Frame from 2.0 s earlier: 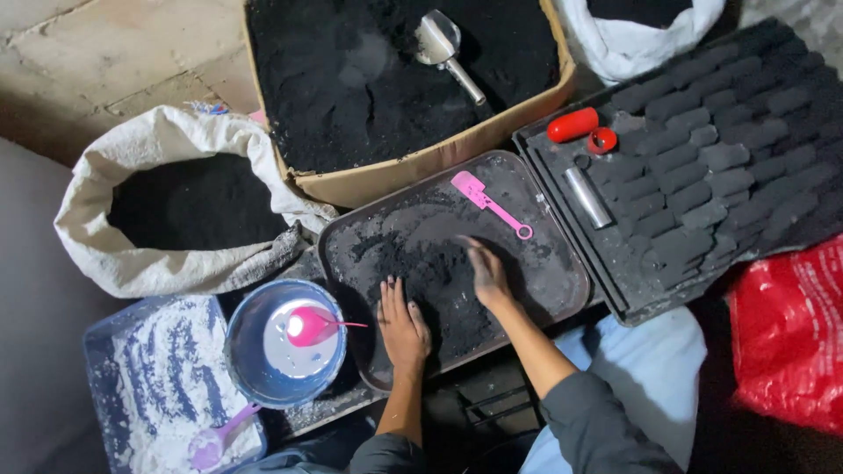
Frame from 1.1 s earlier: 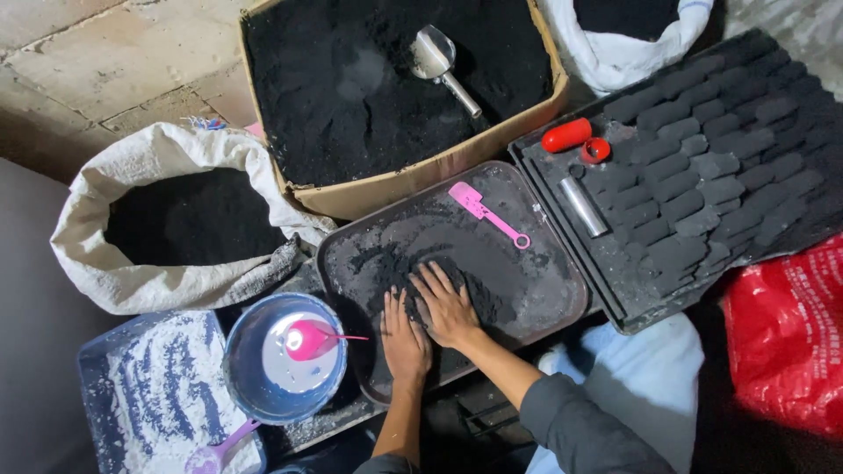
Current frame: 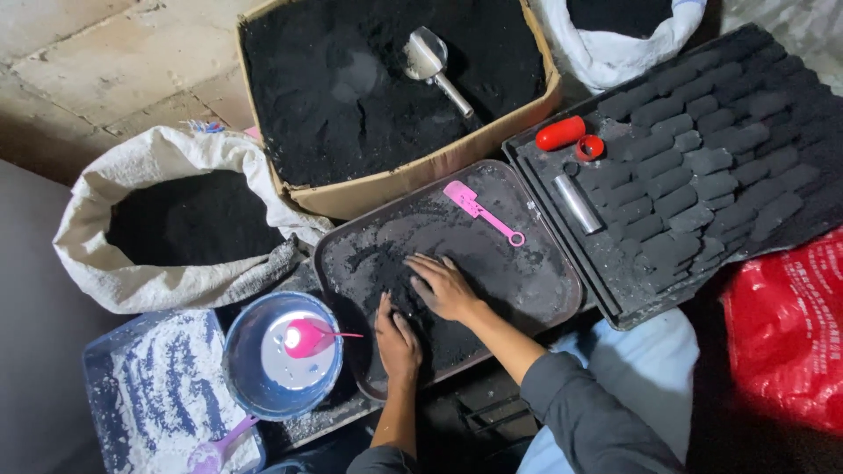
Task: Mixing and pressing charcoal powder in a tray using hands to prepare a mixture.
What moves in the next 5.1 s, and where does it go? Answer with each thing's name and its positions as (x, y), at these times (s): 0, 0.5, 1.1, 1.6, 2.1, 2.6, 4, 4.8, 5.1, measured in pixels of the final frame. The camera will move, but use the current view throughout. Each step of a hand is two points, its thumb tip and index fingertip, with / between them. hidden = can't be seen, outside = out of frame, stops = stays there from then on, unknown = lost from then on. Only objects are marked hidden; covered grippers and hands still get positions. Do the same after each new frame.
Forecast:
mound of damp black charcoal mixture: (419, 298) (420, 295) (414, 296) (424, 300) (419, 299) (414, 294) (416, 281) stops
left hand: (395, 315)/(392, 303) (405, 312)/(398, 296) (401, 317)/(396, 308) (397, 314)/(392, 307) (399, 314)/(389, 299) (407, 309)/(401, 293) (419, 296)/(400, 278) (407, 327)/(380, 305) (415, 294)/(393, 273)
right hand: (413, 279)/(403, 262) (422, 301)/(418, 285) (402, 257)/(396, 249) (430, 303)/(420, 286) (405, 295)/(403, 271) (406, 288)/(423, 292) (444, 323)/(415, 284) (438, 311)/(436, 258) (414, 295)/(406, 268)

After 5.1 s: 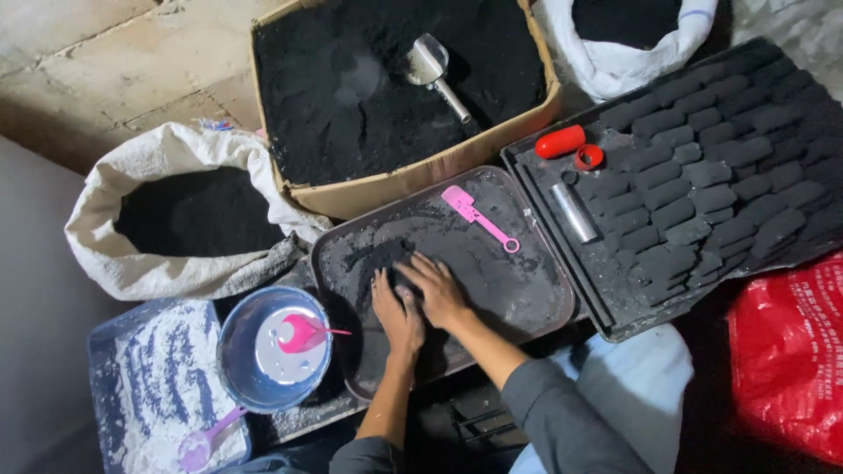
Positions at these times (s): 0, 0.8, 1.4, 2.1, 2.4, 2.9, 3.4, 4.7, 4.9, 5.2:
mound of damp black charcoal mixture: (406, 279) (410, 275) (405, 290) (411, 284) (412, 283) (416, 285) (413, 297) (420, 293) (418, 292) (406, 298)
left hand: (403, 292)/(384, 271) (390, 277)/(397, 278) (387, 279)/(389, 260) (388, 269)/(405, 284) (385, 261)/(401, 279) (402, 305)/(397, 276) (404, 308)/(381, 294) (365, 291)/(359, 271) (379, 287)/(390, 265) (395, 300)/(399, 276)
right hand: (404, 293)/(398, 267) (417, 264)/(420, 253) (403, 294)/(399, 285) (413, 283)/(419, 276) (407, 276)/(413, 269) (419, 316)/(417, 274) (400, 267)/(393, 271) (468, 254)/(464, 243) (419, 243)/(428, 246) (403, 276)/(392, 270)

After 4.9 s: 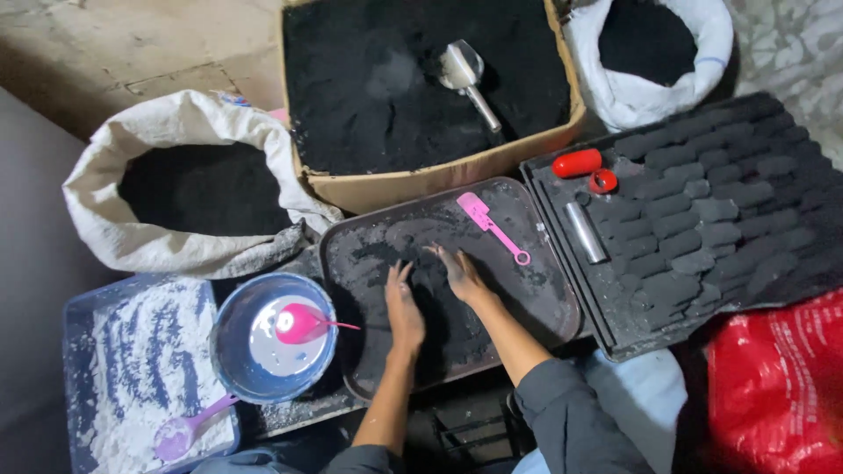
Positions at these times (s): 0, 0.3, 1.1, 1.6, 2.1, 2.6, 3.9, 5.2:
mound of damp black charcoal mixture: (432, 292) (419, 297) (431, 284) (433, 300) (422, 287) (424, 280) (420, 283) (409, 279)
left hand: (398, 283)/(405, 263) (410, 298)/(413, 275) (417, 269)/(422, 285) (405, 304)/(397, 284) (408, 308)/(395, 284) (431, 316)/(401, 279) (407, 304)/(402, 278) (391, 304)/(389, 280)
right hand: (440, 244)/(443, 248) (419, 275)/(407, 268) (434, 258)/(439, 279) (460, 364)/(459, 283) (450, 316)/(427, 262) (453, 296)/(447, 252) (435, 280)/(433, 263) (410, 302)/(405, 284)

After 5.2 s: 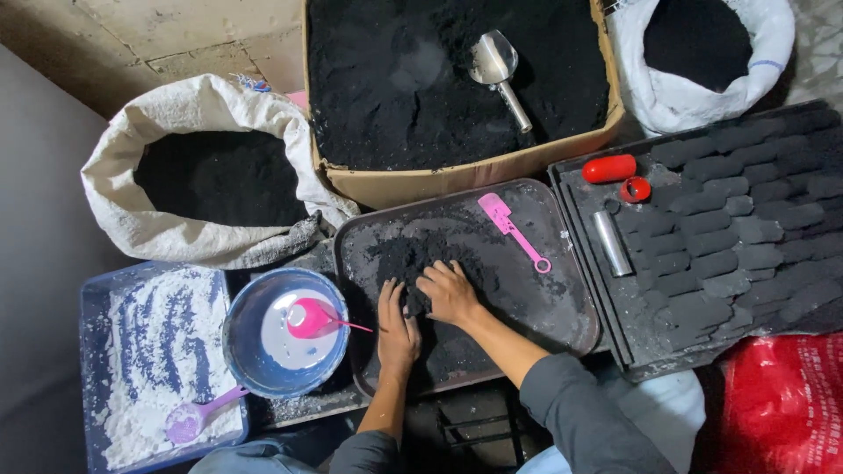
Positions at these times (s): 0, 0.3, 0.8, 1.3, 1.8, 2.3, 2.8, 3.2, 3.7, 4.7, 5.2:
mound of damp black charcoal mixture: (421, 282) (425, 283) (425, 290) (430, 288) (433, 291) (427, 294) (430, 284) (424, 271) (434, 295) (444, 293) (430, 293)
left hand: (403, 309)/(401, 284) (412, 314)/(403, 281) (429, 313)/(428, 284) (421, 307)/(420, 282) (417, 305)/(408, 275) (421, 307)/(423, 280) (422, 285)/(416, 297) (413, 279)/(383, 260) (431, 285)/(431, 262) (431, 276)/(423, 289) (427, 307)/(405, 285)
right hand: (421, 304)/(418, 285) (436, 309)/(435, 266) (425, 288)/(417, 264) (427, 293)/(424, 268) (444, 260)/(436, 245) (428, 299)/(428, 282) (428, 274)/(439, 292) (435, 243)/(429, 237) (439, 301)/(433, 278) (460, 272)/(456, 259) (430, 273)/(421, 270)

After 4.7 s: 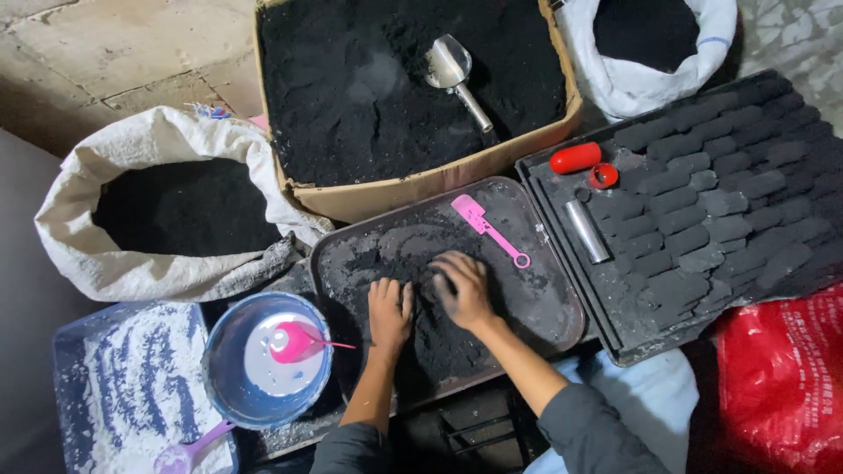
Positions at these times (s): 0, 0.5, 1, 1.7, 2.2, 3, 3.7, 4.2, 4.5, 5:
left hand: (409, 284)/(402, 298) (406, 317)/(384, 297) (415, 284)/(414, 297) (366, 279)/(353, 267) (398, 291)/(399, 267) (405, 270)/(418, 297) (410, 328)/(399, 307) (406, 326)/(396, 304) (405, 327)/(397, 307) (397, 295)/(379, 279)
right hand: (438, 277)/(432, 265) (406, 282)/(398, 280) (427, 287)/(435, 295) (462, 279)/(466, 259) (414, 281)/(407, 278) (433, 264)/(440, 287) (394, 297)/(387, 275) (392, 303)/(382, 284) (403, 315)/(389, 297) (458, 276)/(450, 258)

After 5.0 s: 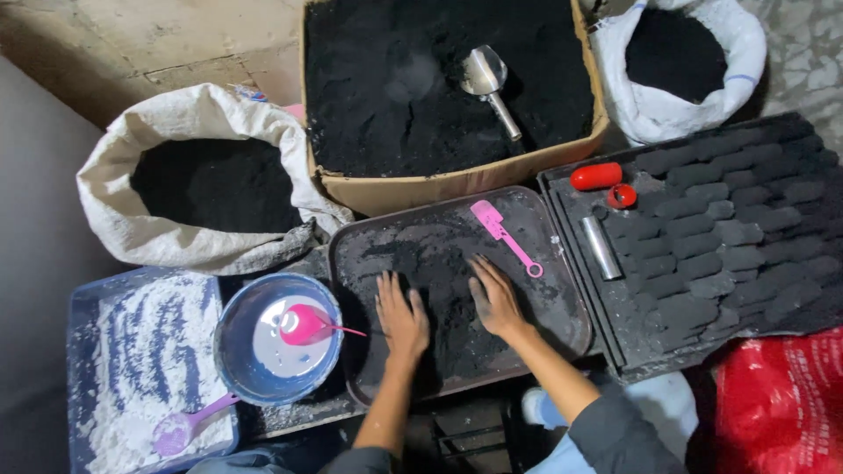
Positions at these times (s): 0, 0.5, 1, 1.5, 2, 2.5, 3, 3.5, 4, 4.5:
mound of damp black charcoal mixture: (448, 303) (434, 297) (442, 296) (441, 296) (434, 290) (445, 287) (438, 286) (446, 290) (440, 305) (450, 294)
left hand: (412, 291)/(395, 274) (432, 314)/(415, 290) (436, 283)/(434, 290) (428, 271)/(428, 285) (417, 302)/(403, 283) (437, 283)/(429, 257) (428, 282)/(432, 277) (421, 279)/(428, 292) (441, 333)/(409, 315) (436, 287)/(442, 276)
right hand: (473, 280)/(467, 261) (428, 274)/(419, 270) (446, 301)/(445, 298) (445, 275)/(443, 272) (432, 244)/(425, 248) (450, 299)/(448, 274) (444, 289)/(446, 291) (448, 301)/(452, 273) (444, 273)/(428, 263) (454, 318)/(455, 299)

